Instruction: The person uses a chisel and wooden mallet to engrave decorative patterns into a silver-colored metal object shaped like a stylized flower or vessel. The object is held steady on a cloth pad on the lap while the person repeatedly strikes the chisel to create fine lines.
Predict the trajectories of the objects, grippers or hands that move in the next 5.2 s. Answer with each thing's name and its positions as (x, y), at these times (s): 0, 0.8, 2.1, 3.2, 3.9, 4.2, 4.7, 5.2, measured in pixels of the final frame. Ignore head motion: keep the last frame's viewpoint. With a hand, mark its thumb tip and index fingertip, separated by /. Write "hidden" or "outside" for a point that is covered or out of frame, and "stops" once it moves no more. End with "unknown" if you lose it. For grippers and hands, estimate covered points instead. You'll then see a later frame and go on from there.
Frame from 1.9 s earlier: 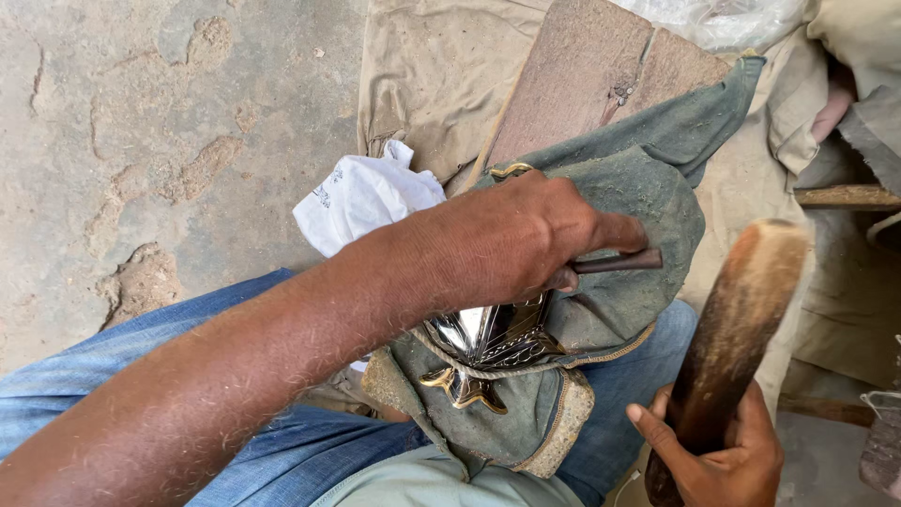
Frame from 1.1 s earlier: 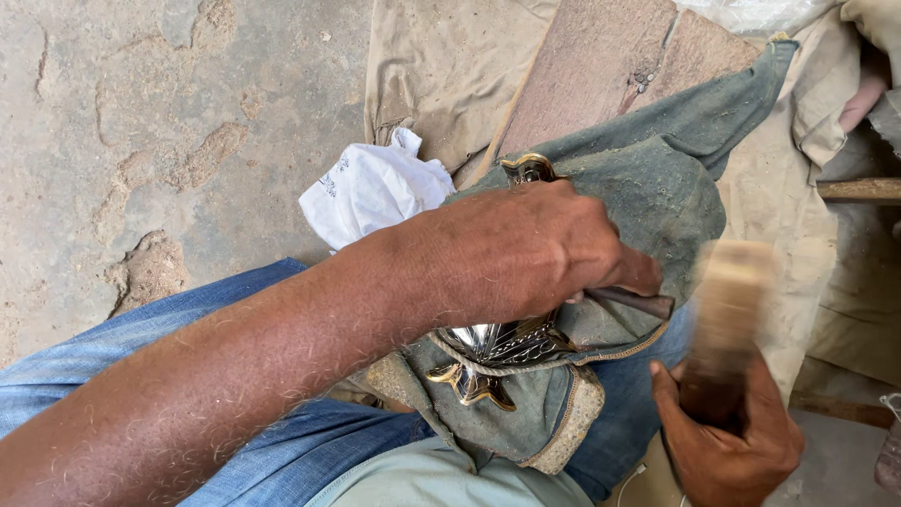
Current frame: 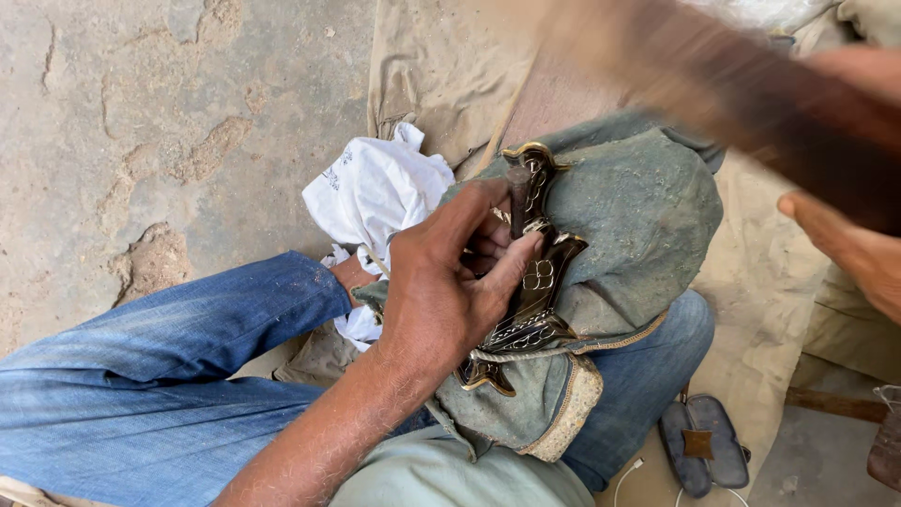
wooden mallet stick: (746, 99) (871, 104) (673, 421) (691, 406) (863, 310) (839, 292) (726, 392) (722, 444)
small metal chisel: (518, 208) (503, 236) (443, 387) (473, 254) (559, 247) (568, 253) (579, 296) (565, 308)
left hand: (535, 243)/(516, 195) (525, 242)/(489, 253) (444, 412)/(452, 381) (480, 301)/(488, 251) (531, 283)/(573, 220) (529, 272)/(585, 222) (545, 289)/(612, 266) (559, 298)/(618, 295)
right hand: (784, 203)/(794, 191) (813, 225)/(818, 119) (625, 426)/(644, 415) (649, 417)/(665, 393) (723, 360)/(748, 312) (743, 395)/(768, 355) (669, 456)/(697, 431) (637, 456)/(668, 445)

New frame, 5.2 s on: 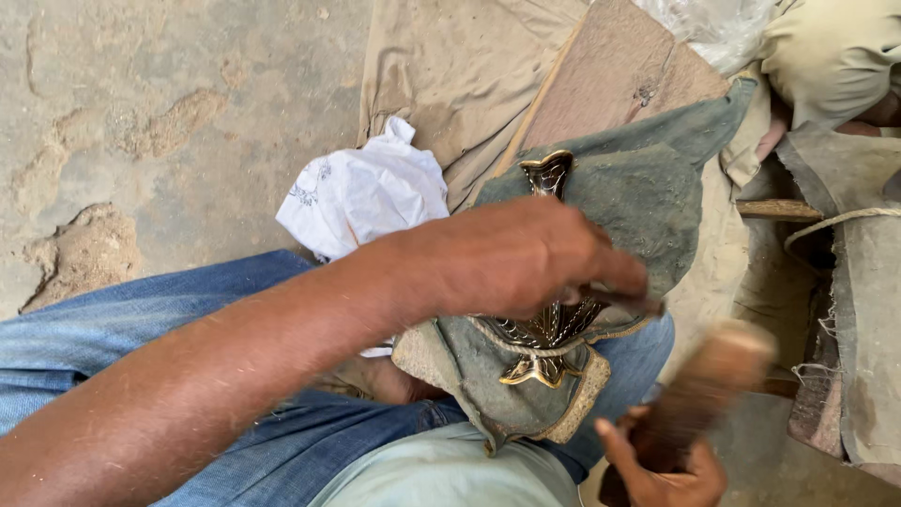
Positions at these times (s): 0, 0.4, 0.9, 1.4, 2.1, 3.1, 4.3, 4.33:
wooden mallet stick: (687, 411) (734, 387) (687, 411) (731, 390) (704, 299) (684, 166) (655, 182) (655, 182)
small metal chisel: (612, 297) (626, 263) (628, 287) (631, 271) (605, 227) (467, 188) (495, 260) (495, 260)
left hand: (610, 288)/(659, 285) (597, 276)/(666, 249) (631, 262)/(662, 276) (632, 240)/(654, 256) (574, 246)/(621, 204) (487, 211)/(469, 170) (506, 277)/(488, 239) (506, 277)/(489, 239)
right hand: (617, 428)/(643, 416) (628, 420)/(667, 390) (599, 422)/(640, 403) (615, 418)/(637, 408) (682, 374)/(697, 336) (655, 233)/(682, 165) (517, 358)/(528, 337) (517, 358)/(528, 338)

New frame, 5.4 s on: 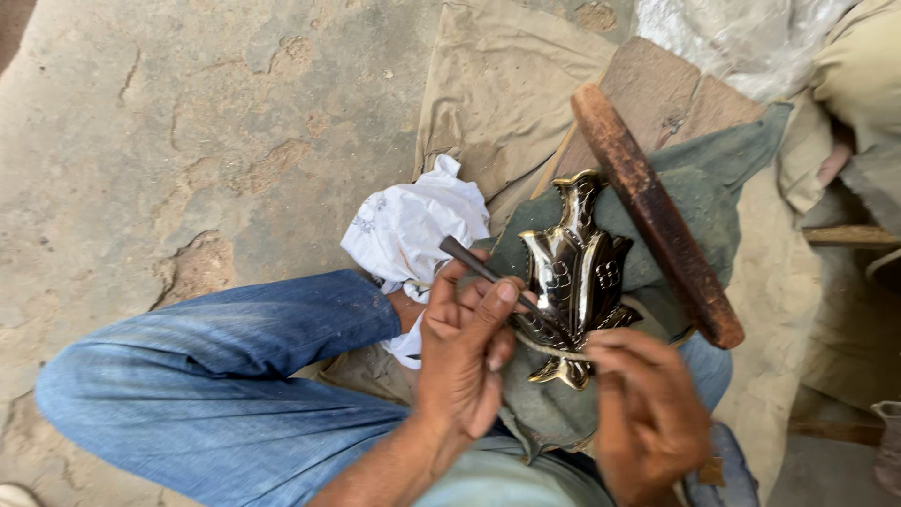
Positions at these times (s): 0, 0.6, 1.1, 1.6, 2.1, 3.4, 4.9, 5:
wooden mallet stick: (656, 215) (673, 194) (707, 95) (743, 187) (856, 355) (816, 464) (873, 92) (756, 244)
small metal chisel: (490, 276) (546, 229) (528, 223) (532, 227) (601, 244) (620, 315) (523, 266) (521, 269)
left hand: (507, 295)/(488, 260) (555, 256)/(545, 213) (547, 248)/(524, 216) (550, 247)/(532, 200) (591, 275)/(617, 214) (597, 312)/(648, 302) (538, 287)/(516, 244) (538, 283)/(516, 244)
right hand: (610, 348)/(609, 333) (681, 235)/(680, 223) (746, 242)/(749, 169) (753, 265)/(764, 215) (763, 362)/(785, 300) (701, 439)/(721, 447) (827, 303)/(814, 289) (834, 295)/(819, 291)

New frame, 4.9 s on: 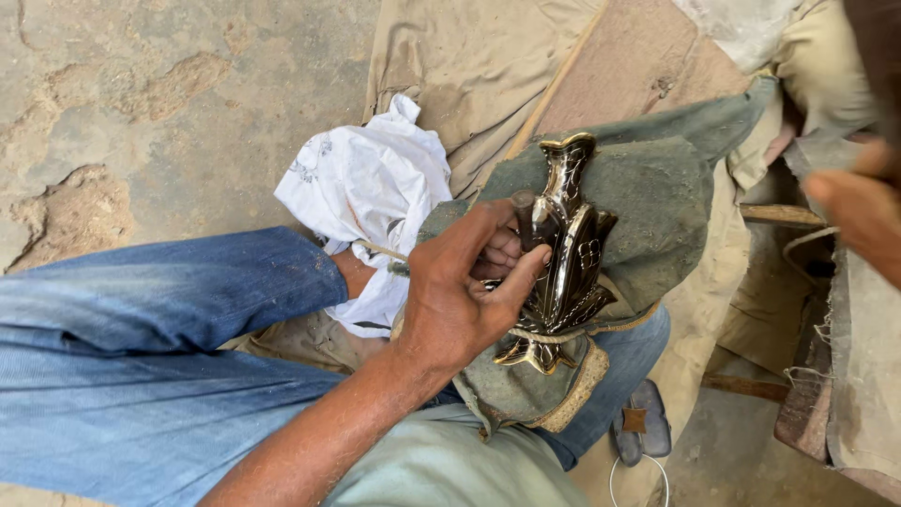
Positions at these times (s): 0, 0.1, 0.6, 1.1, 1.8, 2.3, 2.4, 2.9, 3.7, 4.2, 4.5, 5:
wooden mallet stick: (876, 70) (725, 215) (807, 324) (751, 348) (680, 412) (820, 379) (827, 209) (603, 151) (840, 380) (747, 374) (813, 373) (798, 230)
small metal chisel: (527, 232) (526, 236) (606, 237) (631, 280) (630, 325) (509, 233) (494, 229) (495, 231) (567, 238) (605, 277) (605, 287) (561, 236)
left hand: (542, 257)/(522, 206) (544, 254)/(524, 207) (584, 277)/(624, 216) (597, 277)/(660, 256) (647, 307)/(672, 316) (532, 255)/(503, 231) (526, 250)/(489, 238) (520, 249)/(489, 217) (561, 271)/(589, 202) (573, 305)/(645, 260) (569, 304)/(634, 270) (555, 269)/(577, 209)
right hand: (782, 277)/(769, 263) (786, 269)/(770, 264) (732, 357)/(762, 310) (683, 415)/(704, 391) (623, 443)/(644, 433) (727, 382)/(797, 297) (746, 327)/(778, 249) (700, 199)/(665, 96) (751, 380)/(809, 324) (695, 433)/(732, 399) (736, 433)/(760, 394) (757, 346)/(787, 277)

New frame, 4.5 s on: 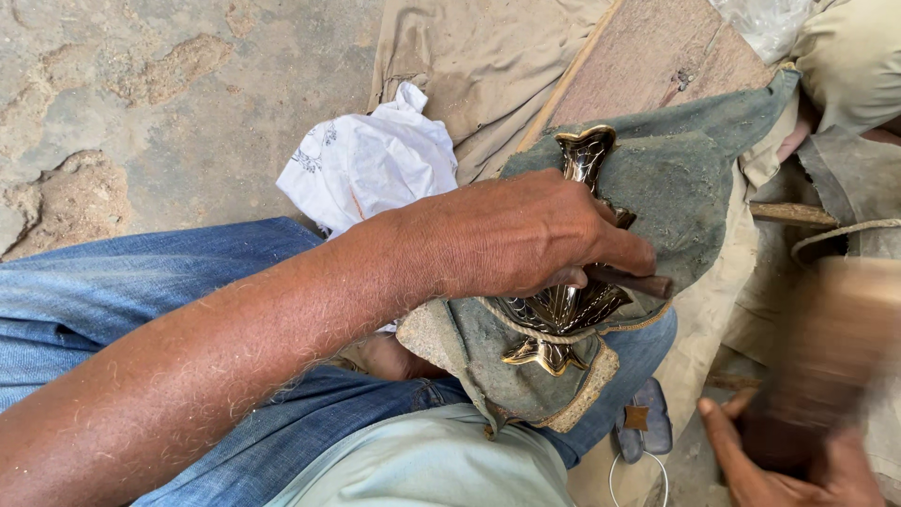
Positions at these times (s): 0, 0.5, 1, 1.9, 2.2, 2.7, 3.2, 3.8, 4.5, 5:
wooden mallet stick: (819, 366) (808, 223) (755, 107) (670, 278) (658, 309) (667, 323) (765, 363) (759, 368) (788, 390) (819, 277)
small metal chisel: (619, 279) (576, 227) (532, 206) (492, 203) (508, 187) (523, 186) (613, 233) (634, 263) (594, 241) (583, 231)
shiny engraved metal vase: (563, 293) (563, 293) (563, 293) (563, 293) (573, 276) (600, 282) (566, 262) stops
left hand: (582, 296)/(650, 262) (568, 260)/(593, 198) (541, 247)/(537, 184) (490, 236)/(488, 183) (517, 223)/(522, 166) (536, 224)/(541, 175) (592, 270)/(639, 208) (599, 276)/(686, 247) (563, 243)/(636, 223) (564, 258)/(610, 207)
right hand: (741, 426)/(766, 387) (765, 339)/(797, 270) (786, 246)/(783, 166) (631, 339)/(644, 290) (619, 353)/(628, 308) (628, 367)/(633, 321) (690, 437)/(733, 367) (649, 398)/(679, 388) (696, 374)/(727, 364) (763, 332)/(785, 312)

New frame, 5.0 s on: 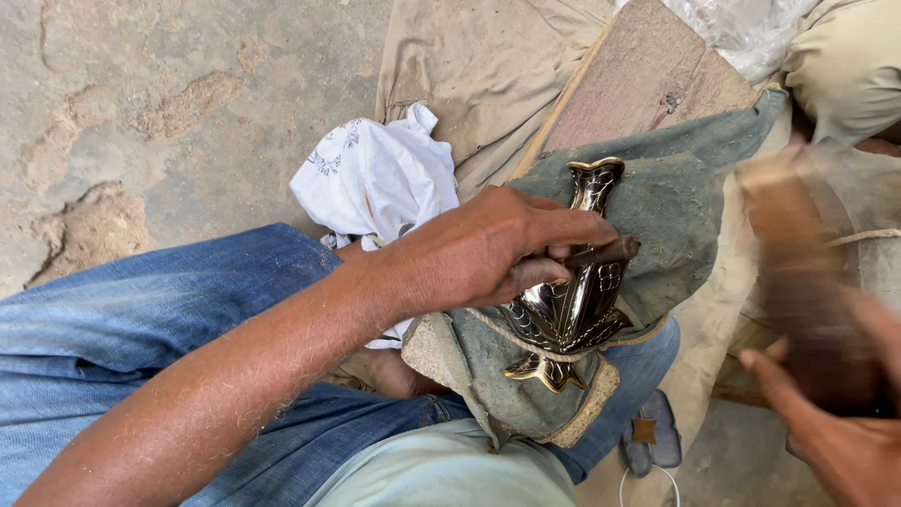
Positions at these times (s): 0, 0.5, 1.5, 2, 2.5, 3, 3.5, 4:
wooden mallet stick: (809, 296) (795, 159) outside (670, 80) (870, 92) (836, 330) (764, 371) (752, 355)
small metal chisel: (591, 256) (552, 229) (501, 216) (512, 213) (548, 215) (594, 247) (609, 268) (611, 267)
left hand: (573, 282)/(617, 234) (547, 261)/(562, 198) (525, 244)/(502, 206) (530, 246)/(506, 199) (551, 258)/(549, 191) (581, 271)/(634, 220) (585, 293)/(648, 252) (581, 284)/(641, 255)
right hand: (759, 348)/(778, 328) (775, 283)/(787, 213) (786, 157)/(790, 120) (751, 155)/(696, 91) (792, 240)/(788, 184) (733, 412)/(766, 369) (696, 413)/(747, 387) (743, 408)/(755, 385)

